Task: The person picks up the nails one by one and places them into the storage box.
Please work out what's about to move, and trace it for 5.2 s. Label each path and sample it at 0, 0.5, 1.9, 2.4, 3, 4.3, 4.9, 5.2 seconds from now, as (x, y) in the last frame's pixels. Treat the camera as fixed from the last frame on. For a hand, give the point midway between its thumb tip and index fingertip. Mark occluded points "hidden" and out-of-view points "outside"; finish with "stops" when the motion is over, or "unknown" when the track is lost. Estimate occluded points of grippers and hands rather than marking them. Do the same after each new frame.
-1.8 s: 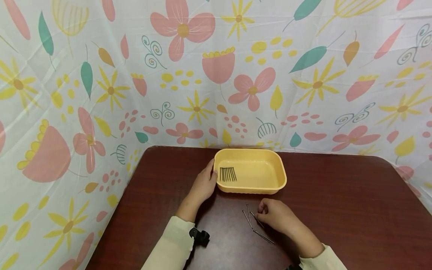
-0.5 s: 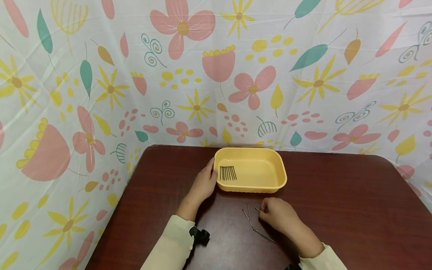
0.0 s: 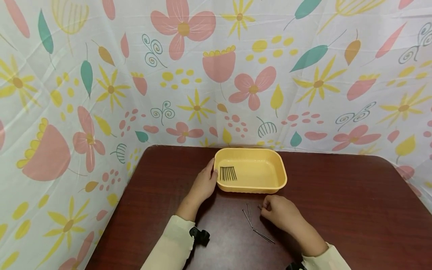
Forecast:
metal nail: (261, 209) (261, 201) (247, 170) (240, 171) (238, 173) stops
right hand: (271, 211) (268, 201) (254, 169) (250, 170) (248, 171) (247, 172) (247, 172) (249, 167)

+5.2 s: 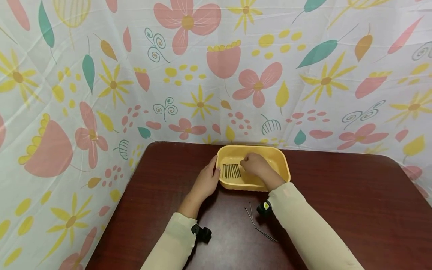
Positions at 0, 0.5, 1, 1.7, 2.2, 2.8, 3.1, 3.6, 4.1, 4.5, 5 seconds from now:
metal nail: (251, 210) (251, 210) (251, 210) (251, 210) (252, 210) (252, 209) (252, 209) (255, 208) (256, 209) (256, 208) (255, 201)
right hand: (252, 165) (254, 162) (260, 180) (262, 207) (262, 210) (262, 210) (262, 210) (265, 211) (267, 213) (267, 211) (262, 204)

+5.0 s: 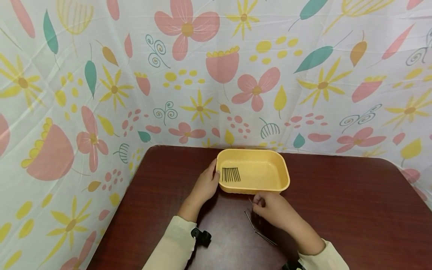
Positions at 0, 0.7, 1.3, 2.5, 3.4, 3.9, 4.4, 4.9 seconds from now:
metal nail: (254, 204) (256, 175) (247, 168) (241, 173) stops
right hand: (261, 206) (263, 174) (256, 170) (252, 173) (250, 173) (251, 172) (251, 164) (258, 175)

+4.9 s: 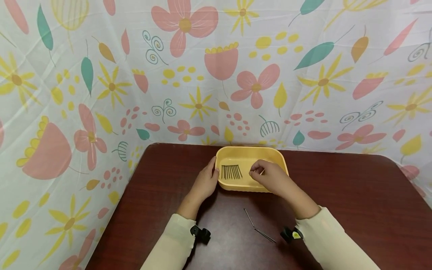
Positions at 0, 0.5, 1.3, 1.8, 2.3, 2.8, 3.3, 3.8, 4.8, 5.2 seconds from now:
metal nail: (264, 235) (264, 235) (264, 235) (262, 227) (262, 219) (261, 215) (262, 213) (264, 211) (263, 184) (257, 171)
right hand: (257, 173) (262, 198) (269, 229) (270, 228) (271, 220) (271, 217) (272, 215) (273, 210) (270, 183) (264, 170)

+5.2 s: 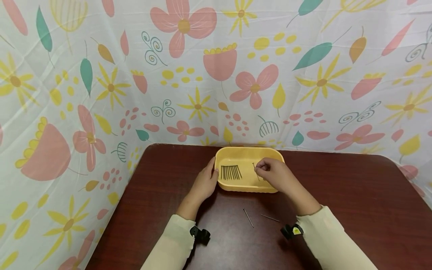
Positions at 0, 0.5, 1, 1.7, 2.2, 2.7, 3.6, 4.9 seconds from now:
metal nail: (257, 172) (248, 167) (245, 169) (243, 171) stops
right hand: (263, 170) (255, 166) (255, 168) (253, 170) (252, 170) (252, 170) (252, 166) (268, 192)

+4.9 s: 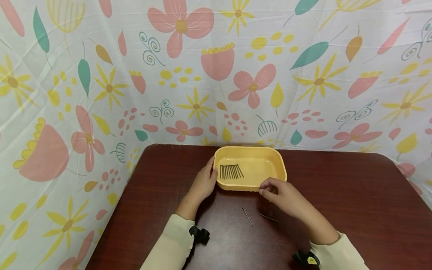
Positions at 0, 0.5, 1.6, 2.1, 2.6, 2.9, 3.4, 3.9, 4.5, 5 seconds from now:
metal nail: (269, 218) (269, 218) (267, 215) (268, 213) (269, 211) (269, 208) (265, 197) (259, 167) (251, 163) (248, 163)
right hand: (267, 191) (272, 208) (276, 217) (278, 216) (279, 213) (277, 210) (272, 195) (269, 167) (257, 162) (257, 163)

